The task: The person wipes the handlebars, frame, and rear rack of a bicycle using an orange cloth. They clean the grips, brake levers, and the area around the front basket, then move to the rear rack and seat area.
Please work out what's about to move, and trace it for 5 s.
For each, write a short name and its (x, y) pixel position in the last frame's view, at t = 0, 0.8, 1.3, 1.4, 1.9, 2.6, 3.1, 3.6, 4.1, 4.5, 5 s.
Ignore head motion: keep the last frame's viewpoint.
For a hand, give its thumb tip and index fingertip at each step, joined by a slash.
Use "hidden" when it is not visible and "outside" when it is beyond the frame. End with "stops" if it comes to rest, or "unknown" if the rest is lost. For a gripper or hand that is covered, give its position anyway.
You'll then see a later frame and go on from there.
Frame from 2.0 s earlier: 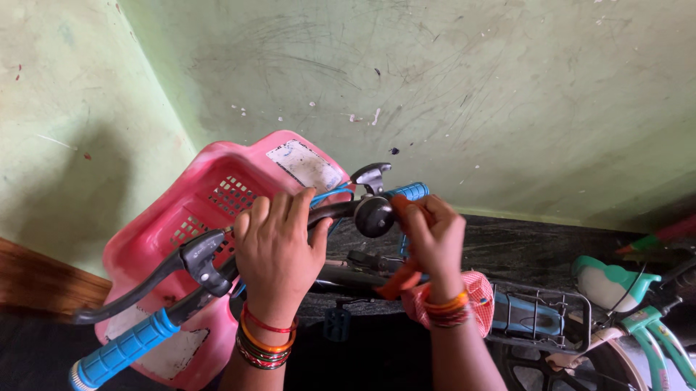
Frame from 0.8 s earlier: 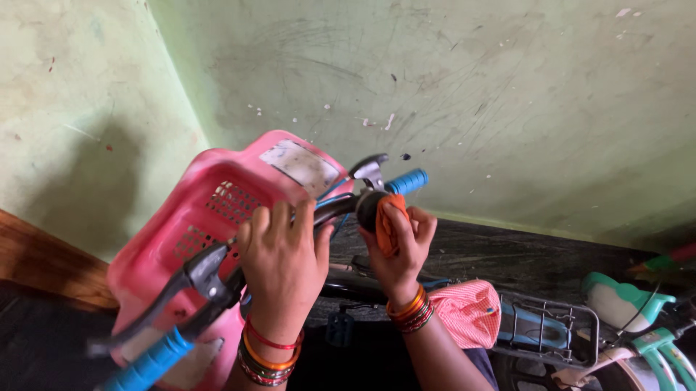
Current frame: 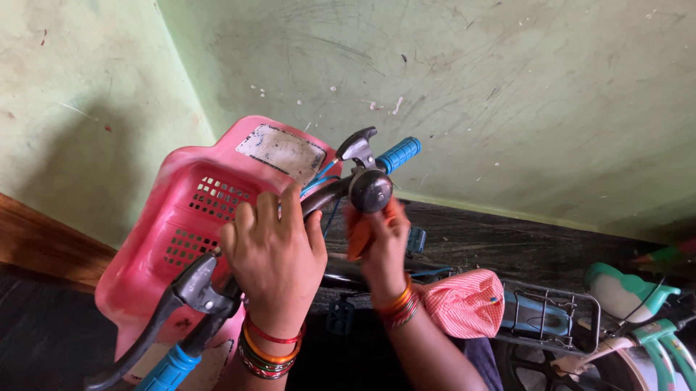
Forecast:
orange cloth: (360, 229) (424, 202) (391, 213) (385, 212) (387, 237) (396, 236) (402, 220) (402, 212) (413, 182) (373, 173) (388, 178)
black and blue bicycle with pink basket: (343, 274) (348, 277) (354, 278) (354, 276) (354, 286) (348, 311) (346, 313) (341, 309) (334, 323) (330, 335) (313, 354)
left hand: (314, 212)/(293, 190) (312, 214)/(291, 190) (311, 215)/(292, 191) (311, 216)/(292, 192) (315, 214)/(296, 191) (323, 221)/(306, 198) (323, 220)/(307, 200) (323, 219)/(307, 199) (326, 220)/(311, 196) (326, 222)/(311, 203) (330, 224)/(315, 198)
right hand: (370, 206)/(361, 200) (416, 201)/(416, 174) (427, 211)/(405, 178) (411, 202)/(406, 174) (400, 196)/(386, 167) (413, 213)/(414, 191) (413, 220)/(404, 185) (410, 215)/(401, 183) (428, 196)/(408, 177) (369, 185)/(358, 166) (408, 193)/(387, 185)

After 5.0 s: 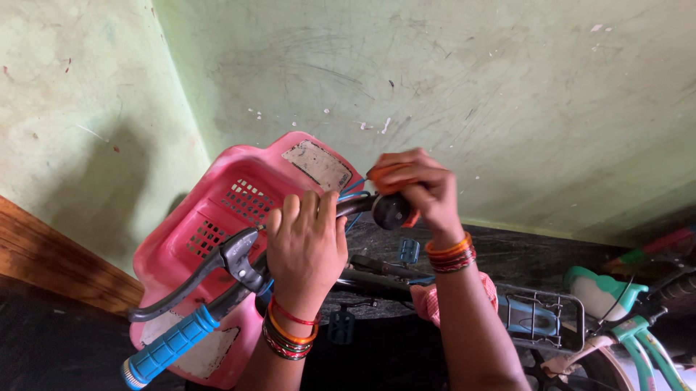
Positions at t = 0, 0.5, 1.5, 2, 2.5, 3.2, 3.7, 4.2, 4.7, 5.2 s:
orange cloth: (389, 177) (407, 173) (482, 322) (466, 273) (459, 233) (351, 214) (329, 234) (316, 214) (315, 250) (324, 235)
black and blue bicycle with pink basket: (370, 282) (378, 280) (395, 284) (401, 289) (390, 262) (370, 284) stops
left hand: (343, 218)/(331, 195) (343, 217)/(331, 196) (342, 199)/(318, 189) (339, 143)/(321, 134) (360, 262)/(355, 255) (311, 226)/(312, 213) (295, 225)/(310, 217) (288, 232)/(282, 215) (295, 221)/(314, 218) (303, 225)/(320, 209)
right hand: (407, 189)/(389, 183) (420, 181)/(403, 170) (478, 287)/(475, 299) (474, 228)/(476, 240) (468, 213)/(471, 224) (354, 221)/(356, 201) (340, 238)/(332, 220) (315, 230)/(309, 221) (318, 237)/(306, 223) (338, 248)/(331, 222)

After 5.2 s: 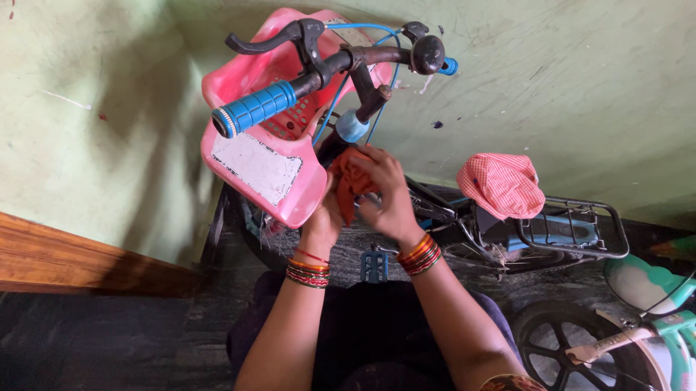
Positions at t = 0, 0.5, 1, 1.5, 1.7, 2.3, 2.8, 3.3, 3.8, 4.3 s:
orange cloth: (351, 179) (365, 133) (363, 131) (335, 184) (351, 203) (370, 181) (361, 148) (383, 179) (420, 194) (384, 175)
left hand: (328, 172)/(347, 158) (312, 190)/(313, 183) (315, 195)/(309, 182) (305, 188)/(309, 183) (314, 189)/(312, 183) (318, 177)/(338, 171) (319, 172)/(348, 161) (319, 173)/(350, 158) (323, 172)/(349, 161) (322, 173)/(353, 164)
right hand: (366, 197)/(360, 163) (361, 157)/(356, 128) (362, 149)/(358, 127) (335, 204)/(325, 191) (354, 218)/(345, 207) (367, 191)/(371, 167) (365, 166)/(369, 141) (379, 181)/(394, 153) (419, 199)/(423, 168) (386, 197)/(378, 178)

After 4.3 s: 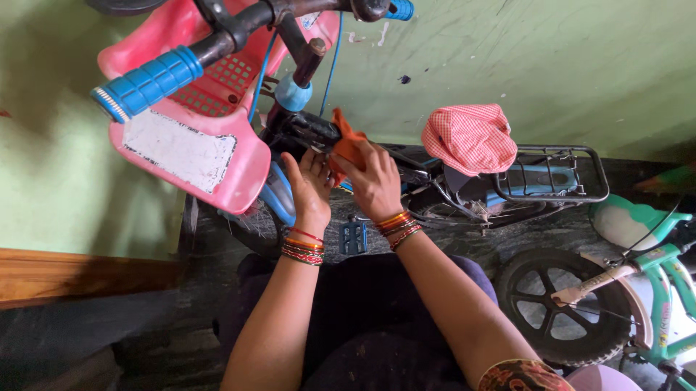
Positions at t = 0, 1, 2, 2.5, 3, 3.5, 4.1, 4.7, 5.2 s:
orange cloth: (348, 150) (363, 159) (363, 151) (405, 182) (398, 193) (365, 155) (362, 166) (324, 115) (377, 159)
left hand: (283, 157)/(318, 142) (283, 155)/(312, 144) (331, 170)/(335, 163) (328, 161)/(357, 161) (322, 161)/(350, 163) (330, 162)/(332, 165) (323, 159)/(329, 154) (280, 164)/(308, 148) (275, 166)/(307, 146)
right hand: (354, 173)/(341, 155) (378, 166)/(379, 141) (353, 179)/(356, 146) (406, 176)/(415, 155) (392, 186)/(414, 171) (402, 152)/(401, 150) (375, 157)/(378, 138) (333, 104)/(325, 108) (329, 118)/(326, 114)

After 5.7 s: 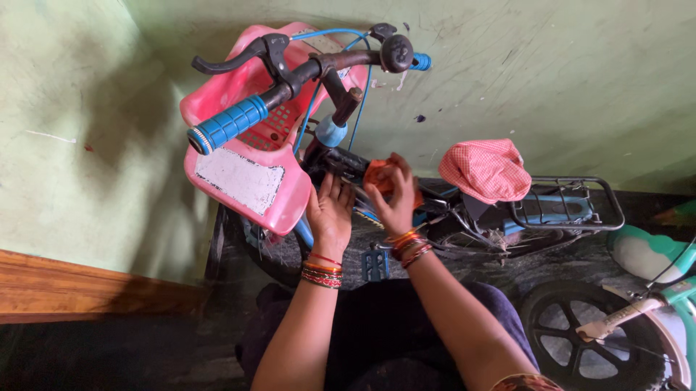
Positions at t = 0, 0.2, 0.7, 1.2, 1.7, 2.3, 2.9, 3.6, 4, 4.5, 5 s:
orange cloth: (382, 178) (340, 166) (363, 176) (377, 175) (376, 180) (382, 184) (409, 195) (408, 187) (374, 189) (372, 198) (412, 196)
left hand: (307, 185)/(333, 167) (307, 186)/(332, 167) (305, 186)/(328, 167) (303, 187)/(326, 168) (307, 195)/(331, 177) (312, 195)/(330, 178) (326, 194)/(350, 186) (323, 190)/(353, 180) (357, 200)/(366, 200) (348, 199)/(347, 186) (369, 197)/(366, 186)
right hand: (368, 186)/(382, 169) (338, 169)/(346, 153) (353, 187)/(358, 177) (373, 191)/(378, 171) (382, 183)/(382, 165) (382, 200)/(384, 179) (410, 210)/(414, 191) (397, 200)/(410, 172) (373, 217)/(367, 189) (396, 207)/(398, 196) (456, 174)/(450, 182)

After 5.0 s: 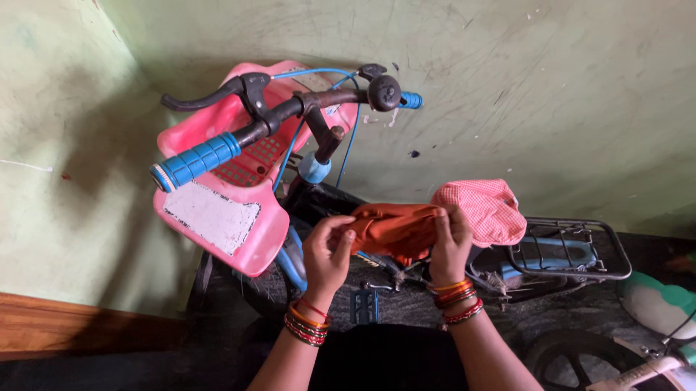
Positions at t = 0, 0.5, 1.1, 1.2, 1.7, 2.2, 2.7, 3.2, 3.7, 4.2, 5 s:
orange cloth: (395, 229) (354, 216) (345, 206) (338, 205) (379, 215) (345, 207) (360, 208) (380, 223) (326, 201) (327, 243) (335, 234)
left hand: (350, 229)/(348, 218) (311, 221)/(310, 215) (292, 221)/(311, 207) (287, 221)/(310, 206) (286, 221)/(310, 205) (286, 221)/(312, 205) (287, 219)/(311, 202) (293, 224)/(310, 209) (290, 234)/(283, 219) (264, 238)/(265, 225) (294, 229)/(305, 224)
right hand: (440, 208)/(435, 216) (365, 227)/(377, 199) (351, 216)/(360, 189) (346, 213)/(347, 184) (367, 229)/(381, 204) (343, 226)/(348, 194) (343, 220)/(349, 192) (383, 234)/(381, 210) (327, 229)/(324, 202) (315, 261)/(307, 242) (340, 229)/(339, 230)

